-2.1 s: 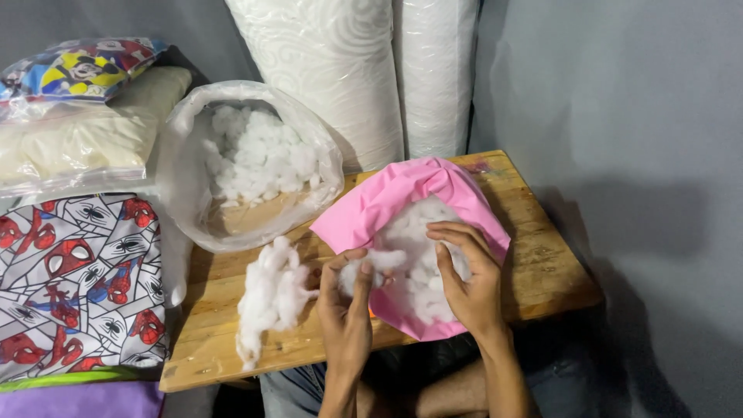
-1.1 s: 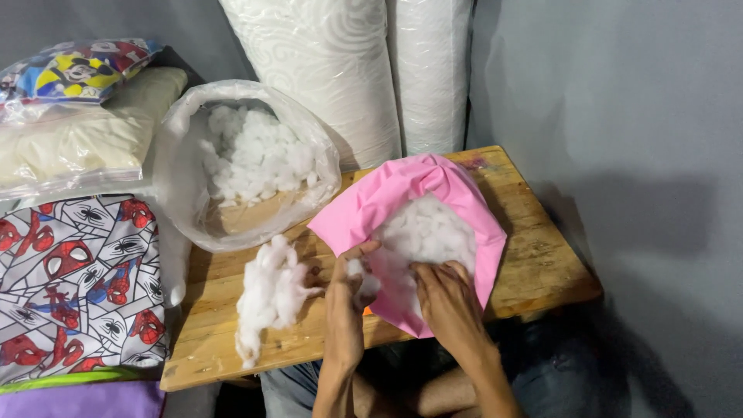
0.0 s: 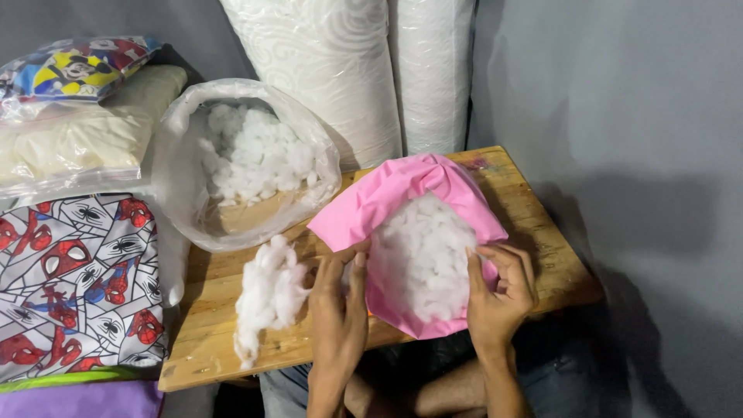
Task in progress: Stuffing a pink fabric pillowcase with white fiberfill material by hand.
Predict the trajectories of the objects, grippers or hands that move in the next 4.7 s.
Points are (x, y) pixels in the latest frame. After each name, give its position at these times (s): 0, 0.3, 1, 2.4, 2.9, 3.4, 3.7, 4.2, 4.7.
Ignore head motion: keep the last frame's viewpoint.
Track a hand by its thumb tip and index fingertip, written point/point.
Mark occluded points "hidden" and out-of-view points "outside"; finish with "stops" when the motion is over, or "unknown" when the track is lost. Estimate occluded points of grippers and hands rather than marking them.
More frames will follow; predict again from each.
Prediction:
long white fiberfill clump: (271, 294) (271, 294) (271, 294) (239, 269) (246, 291) stops
handful of white fiberfill: hidden hidden hidden (309, 305) (384, 286) (453, 265) (492, 257) (483, 265) (508, 267)
left hand: (358, 260)/(367, 242) (379, 267)/(386, 228) (390, 254)/(380, 239) (230, 274)/(215, 261) (345, 270)/(355, 238) (405, 216)/(401, 205) (410, 243)/(412, 229) (446, 265)/(419, 230) (409, 243)/(402, 243)
right hand: (472, 251)/(478, 250) (436, 256)/(418, 238) (455, 286)/(443, 284) (306, 319)/(303, 303) (377, 306)/(388, 267) (451, 293)/(454, 240) (468, 274)/(487, 244) (456, 262)/(458, 246) (489, 254)/(487, 260)

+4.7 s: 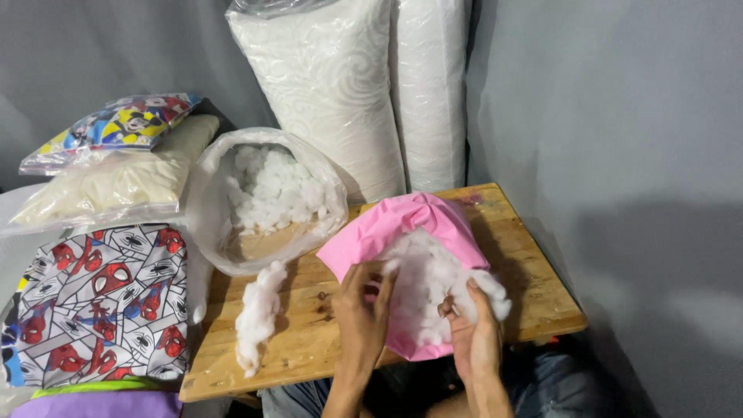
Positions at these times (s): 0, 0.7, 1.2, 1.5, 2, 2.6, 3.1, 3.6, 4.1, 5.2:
handful of white fiberfill: (483, 295) (442, 277) (450, 276) (454, 281) (462, 286) (478, 284) (482, 290) (462, 290) (443, 280) (429, 281)
left hand: (394, 272)/(388, 272) (429, 278)/(415, 256) (424, 274)/(427, 252) (420, 271)/(424, 253) (413, 253)/(410, 242) (423, 283)/(424, 258) (390, 259)/(383, 248) (418, 266)/(419, 250) (408, 271)/(406, 269) (447, 298)/(435, 260)
right hand: (466, 283)/(465, 288) (436, 282)/(428, 272) (441, 274)/(433, 269) (437, 290)/(444, 271) (443, 286)/(449, 266) (448, 277)/(465, 270) (469, 282)/(472, 269) (438, 280)/(443, 275) (429, 286)/(439, 271) (449, 267)/(421, 263)

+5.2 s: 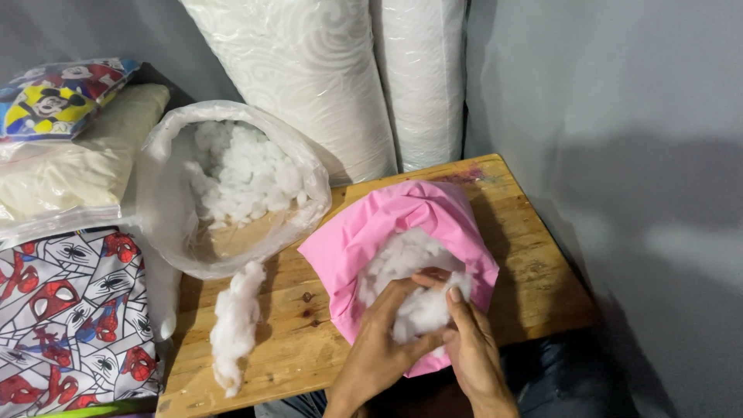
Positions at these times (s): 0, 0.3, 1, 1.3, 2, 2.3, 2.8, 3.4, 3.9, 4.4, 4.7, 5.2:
handful of white fiberfill: (427, 308) (412, 309) (359, 317) (359, 309) (386, 295) (371, 289) (351, 302) (350, 297) (322, 307) (358, 303) (392, 297) (398, 292)
left hand: (451, 335)/(435, 282) (412, 324)/(405, 293) (370, 329)/(360, 302) (376, 316)/(362, 295) (391, 291)/(391, 274) (377, 287)/(372, 266) (358, 302)/(352, 282) (349, 295)/(355, 284) (324, 302)/(326, 287) (364, 300)/(368, 282) (402, 300)/(402, 285) (403, 292)/(389, 266)
right hand: (452, 289)/(417, 279) (439, 301)/(435, 290) (402, 267)/(412, 247) (404, 290)/(389, 271) (407, 319)/(414, 304) (425, 310)/(427, 300) (423, 263)/(418, 253) (381, 303)/(373, 286) (386, 306)/(383, 298) (386, 316)/(385, 307) (409, 310)/(412, 279) (408, 322)/(435, 291)

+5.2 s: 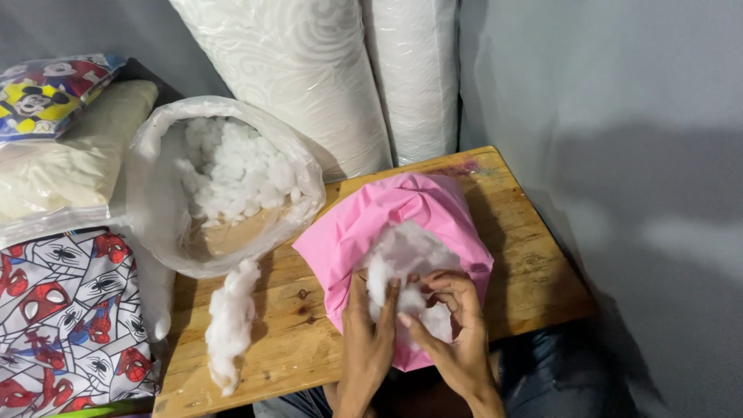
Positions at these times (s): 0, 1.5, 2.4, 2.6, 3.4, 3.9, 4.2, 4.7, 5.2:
handful of white fiberfill: (392, 288) (325, 308) (395, 295) (393, 301) (362, 303) (391, 319) (361, 315) (364, 293) (386, 304)
left hand: (398, 288)/(383, 262) (355, 288)/(344, 286) (409, 304)/(410, 292) (397, 306)/(408, 326) (362, 297)/(373, 308) (412, 318)/(406, 323) (367, 314)/(372, 291) (370, 303)/(362, 275) (384, 292)/(398, 289)
right hand: (403, 318)/(430, 287) (445, 296)/(466, 279) (407, 305)/(412, 272) (419, 294)/(415, 287) (435, 285)/(425, 268) (422, 299)/(420, 290) (430, 266)/(437, 268) (400, 265)/(386, 250) (399, 302)/(393, 290)

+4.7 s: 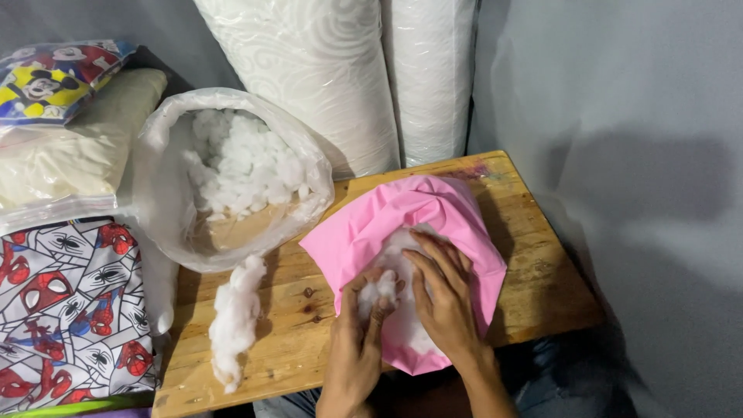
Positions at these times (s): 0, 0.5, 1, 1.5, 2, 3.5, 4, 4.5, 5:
long white fiberfill clump: (236, 319) (236, 319) (236, 319) (236, 319) (236, 319) (236, 319) (242, 299) (284, 318) (282, 323)
handful of white fiberfill: (378, 294) (402, 306) (375, 292) (360, 276) (397, 287) hidden hidden hidden hidden
left hand: (385, 304)/(377, 275) (401, 294)/(413, 291) (384, 302)/(371, 274) (358, 291)/(349, 279) (401, 300)/(388, 270) (344, 316)/(343, 306) (264, 300)/(227, 278) (286, 334)/(284, 310) (266, 336)/(279, 300)
right hand: (416, 267)/(403, 251) (416, 305)/(411, 291) (429, 289)/(425, 279) (392, 273)/(385, 260) (409, 298)/(417, 257) (407, 278)/(406, 257) (415, 303)/(417, 299) (288, 356)/(308, 302) (314, 344)/(314, 335)

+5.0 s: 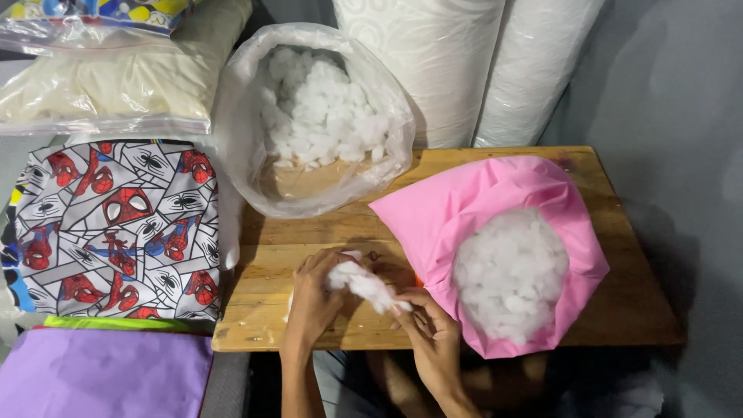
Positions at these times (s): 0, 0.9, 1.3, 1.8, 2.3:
long white fiberfill clump: (358, 283) (335, 276) stops
small white fiberfill tuft: hidden (480, 302) (592, 302) hidden hidden
left hand: (339, 294)/(359, 261) (478, 336)/(456, 261) (490, 275)/(500, 251) (514, 334)/(511, 286) (531, 269)/(533, 238)
right hand: (396, 311)/(396, 302) (503, 306)/(506, 294) (580, 294)/(588, 290) (524, 259)/(523, 236) (546, 250)/(546, 245)

